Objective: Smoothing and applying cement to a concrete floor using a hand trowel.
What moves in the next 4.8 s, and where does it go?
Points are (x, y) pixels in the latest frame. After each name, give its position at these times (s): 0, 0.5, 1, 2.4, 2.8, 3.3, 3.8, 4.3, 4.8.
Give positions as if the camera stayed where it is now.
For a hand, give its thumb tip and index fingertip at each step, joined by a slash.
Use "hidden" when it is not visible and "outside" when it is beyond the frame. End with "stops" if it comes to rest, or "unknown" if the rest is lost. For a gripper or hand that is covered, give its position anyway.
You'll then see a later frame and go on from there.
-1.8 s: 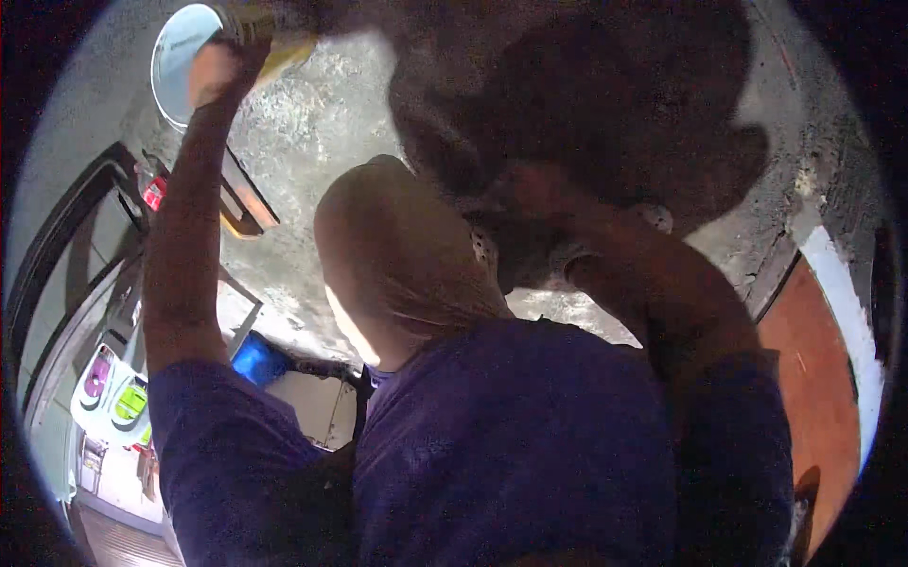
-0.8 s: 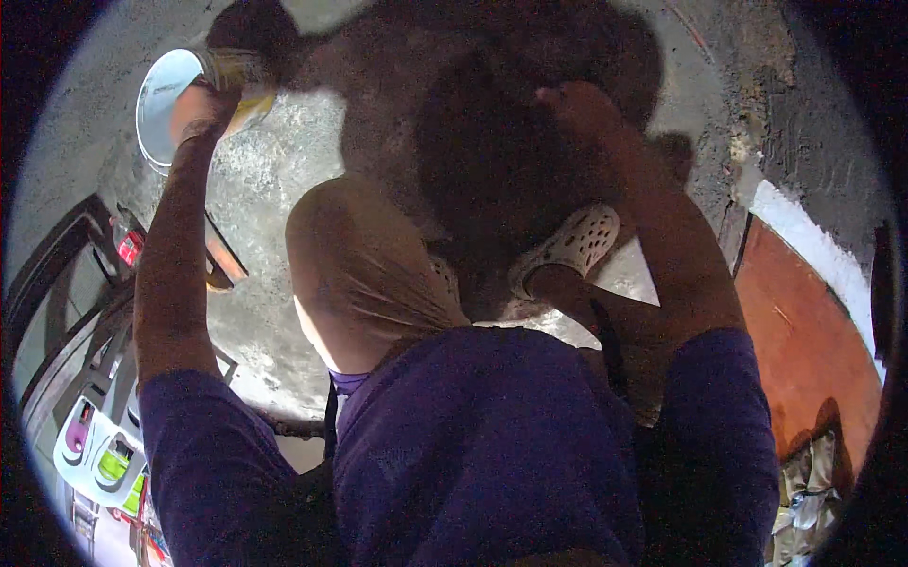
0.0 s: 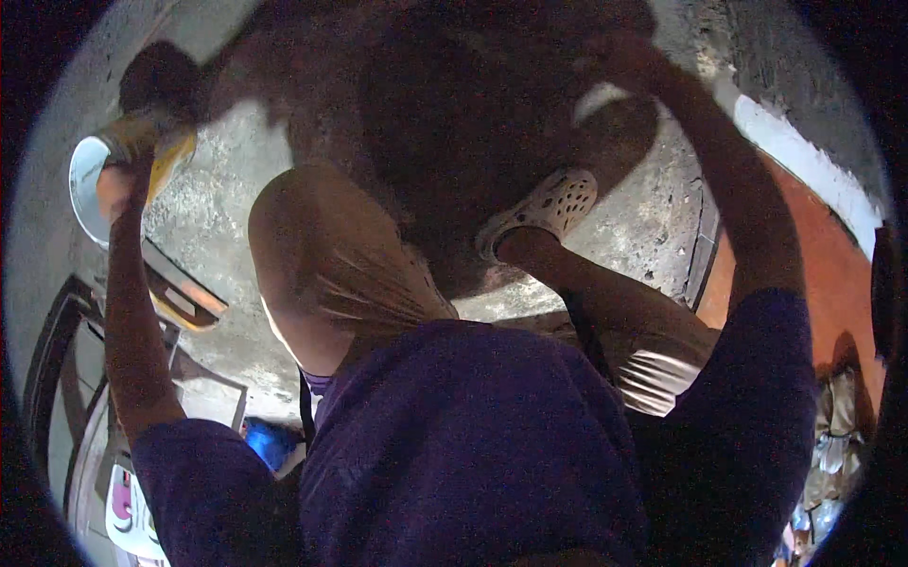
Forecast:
hand trowel with black and yellow handle: (575, 57) (579, 112) (628, 60) outside outside outside outside outside outside
left hand: (150, 148)/(125, 158) (149, 143)/(131, 151) (149, 139)/(132, 161) (153, 140)/(145, 156) stops
right hand: (583, 62)/(586, 50) (551, 129)/(564, 124) (579, 73)/(589, 71) (500, 9)/(508, 5) outside (513, 16)/(528, 4) outside outside outside

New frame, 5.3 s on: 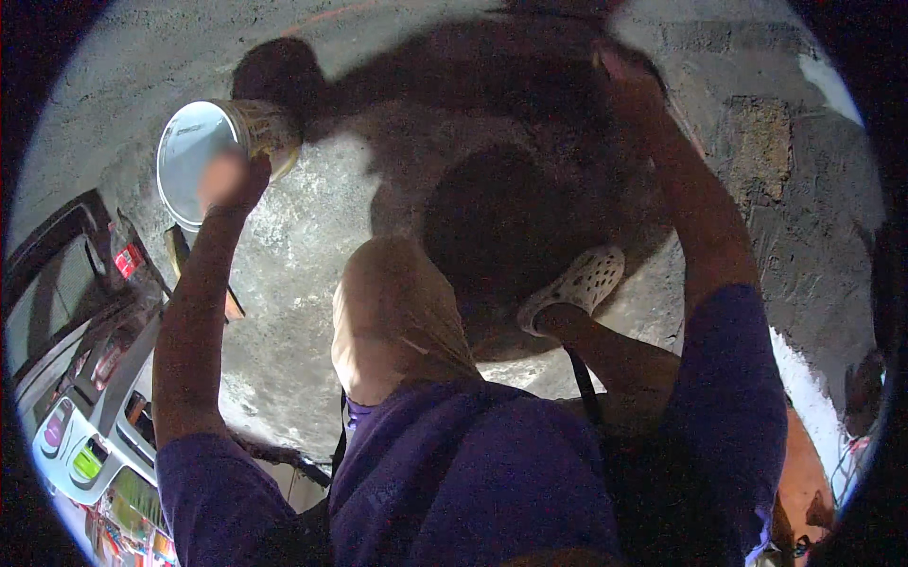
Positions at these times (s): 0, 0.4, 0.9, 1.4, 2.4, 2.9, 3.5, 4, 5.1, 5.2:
hand trowel with black and yellow handle: (585, 31) (592, 85) (594, 126) (589, 155) (532, 182) (566, 198) (573, 213) (520, 140) (574, 146) (578, 136)
yellow sponge: hidden hidden hidden hidden hidden hidden hidden (498, 129) (577, 128) (601, 108)
left hand: (263, 157)/(241, 157) (262, 154)/(243, 151) (261, 154)/(238, 155) (268, 146)/(244, 152) (271, 140)/(247, 147) (244, 143)/(240, 132) (233, 131)/(237, 129) (518, 110)/(527, 111) (616, 142)/(587, 145) (640, 132)/(609, 122)
right hand: (600, 77)/(595, 53) (604, 81)/(595, 65) (616, 149)/(614, 132) (591, 186)/(603, 170) (505, 203)/(508, 213) (555, 213)/(566, 197) (550, 239)/(568, 226) (508, 141)/(498, 128) (572, 146)/(560, 139) (544, 143)/(553, 135)

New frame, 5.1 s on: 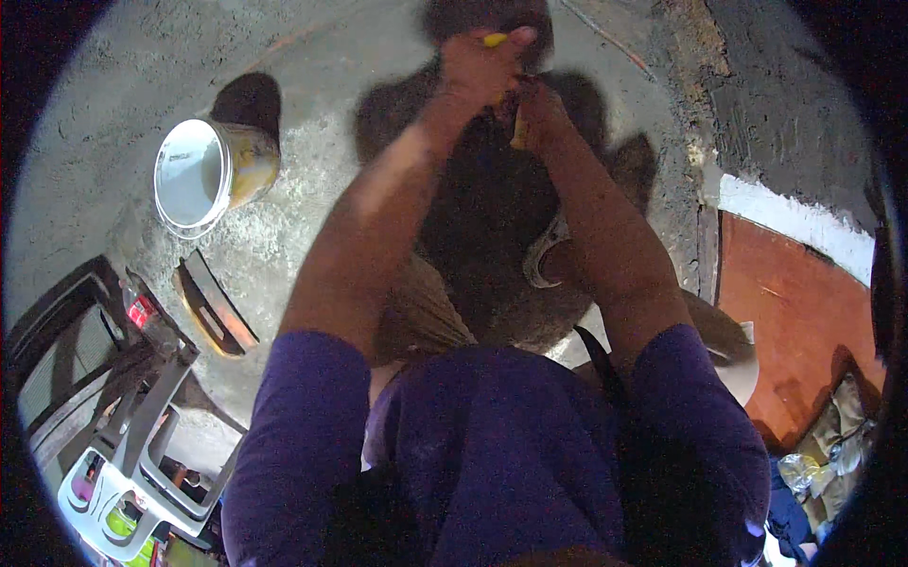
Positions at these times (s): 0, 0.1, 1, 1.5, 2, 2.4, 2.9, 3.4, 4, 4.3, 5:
hand trowel with black and yellow handle: (516, 85) (519, 79) (513, 95) (503, 128) (487, 157) (486, 122) (508, 146) (482, 120) (542, 179) (466, 117) (513, 154)
yellow sponge: (495, 48) (514, 32) (210, 150) (211, 150) (210, 152) (211, 150) (264, 125) (347, 96) (184, 129) hidden hidden
left hand: (530, 44)/(512, 61) (552, 34)/(528, 43) (246, 143)/(218, 153) (243, 144)/(220, 155) (227, 149)/(226, 152) (234, 132)/(216, 154) (236, 161)/(238, 161) (339, 50)/(369, 58) (206, 120)/(189, 115) (199, 165)/(190, 174) (213, 168)/(202, 175)
right hand: (514, 85)/(503, 85) (491, 95)/(498, 88) (505, 136)/(516, 127) (511, 159)/(518, 135) (480, 171)/(480, 176) (477, 179)/(488, 172) (506, 180)/(520, 153) (466, 152)/(470, 149) (526, 202)/(530, 191) (460, 151)/(461, 146) (512, 181)/(518, 164)

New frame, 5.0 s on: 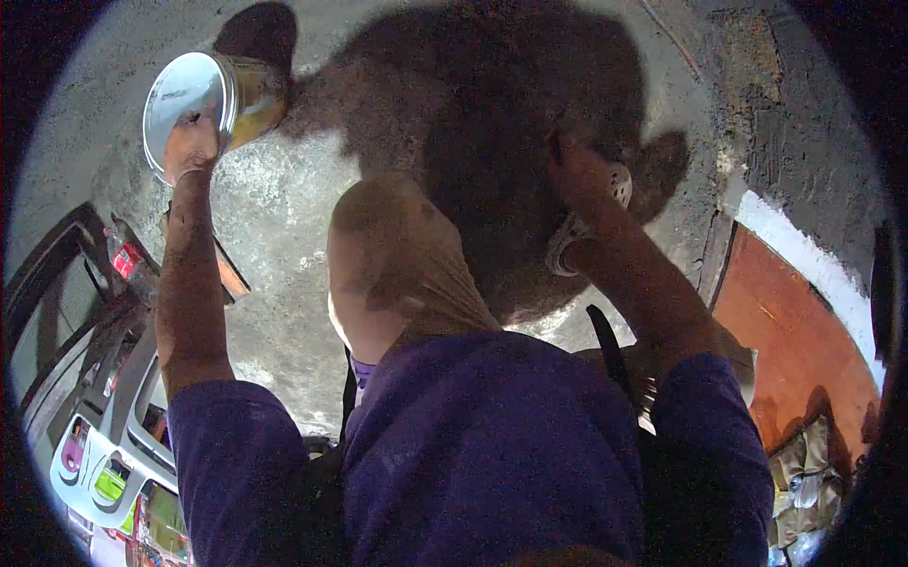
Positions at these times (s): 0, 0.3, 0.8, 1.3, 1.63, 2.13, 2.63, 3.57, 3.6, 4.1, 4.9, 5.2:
hand trowel with black and yellow handle: (550, 125) (531, 99) (526, 89) (582, 29) (538, 19) (551, 75) (578, 14) (567, 68) (566, 64) outside (541, 68) (535, 85)
right hand: (546, 153)/(554, 135) (530, 140)/(539, 133) (535, 83)/(528, 93) (592, 38)/(601, 32) (555, 26)/(573, 30) (568, 99)/(572, 81) (579, 40)/(580, 19) (577, 81)/(587, 67) (575, 83)/(585, 69) (558, 23)/(561, 10) (538, 106)/(552, 101) (539, 118)/(552, 101)

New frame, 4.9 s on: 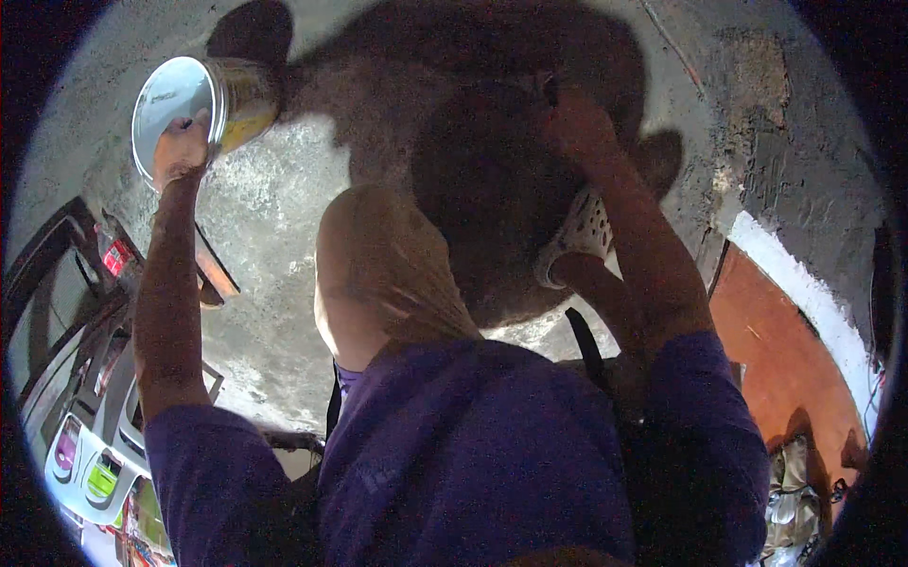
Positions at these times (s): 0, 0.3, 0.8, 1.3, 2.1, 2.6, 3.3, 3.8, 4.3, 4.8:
hand trowel with black and yellow handle: (542, 81) (534, 97) (428, 143) (516, 110) (562, 118) (542, 127) (513, 84) (544, 129) (563, 105) (605, 95)
yellow sponge: hidden hidden hidden hidden hidden hidden (517, 33) (154, 103) (190, 116) (189, 114)
left hand: (203, 113)/(187, 123) (207, 110)/(190, 112) (205, 110)/(191, 113) (208, 116)/(192, 114) (198, 120)/(189, 119) (214, 105)/(212, 107) (536, 45)/(547, 40) (191, 86)/(170, 84) (209, 127)/(192, 115) (211, 110)/(200, 111)
right hand: (536, 120)/(551, 115) (536, 133)/(551, 115) (439, 151)/(451, 151) (526, 116)/(514, 132) (560, 123)/(560, 128) (558, 151)/(560, 146) (509, 65)/(514, 72) (550, 147)/(554, 135) (569, 114)/(575, 126) (606, 108)/(603, 111)

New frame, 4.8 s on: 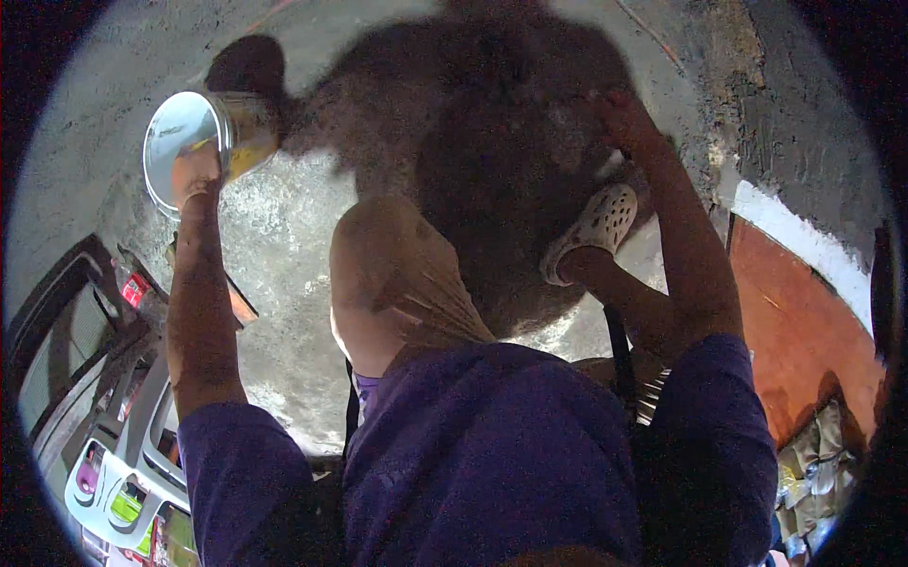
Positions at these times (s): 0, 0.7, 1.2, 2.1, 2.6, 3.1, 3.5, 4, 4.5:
hand trowel with black and yellow handle: (585, 85) (582, 20) (564, 86) (545, 118) (534, 131) (557, 111) (585, 73) (591, 34) outside
left hand: (216, 142)/(206, 144) (219, 145)/(202, 145) (216, 146)/(201, 152) (211, 165)/(202, 157) (206, 161)/(202, 151) (213, 129)/(211, 130) (211, 138)/(210, 140) (213, 146)/(212, 150) (215, 149)/(215, 147)
right hand: (586, 96)/(586, 101) (590, 44)/(590, 32) (586, 102)/(578, 86) (529, 145)/(523, 165) (537, 143)/(540, 142) (555, 140)/(562, 137) (571, 107)/(578, 94) (576, 63)/(585, 61) (545, 5)/(550, 7)

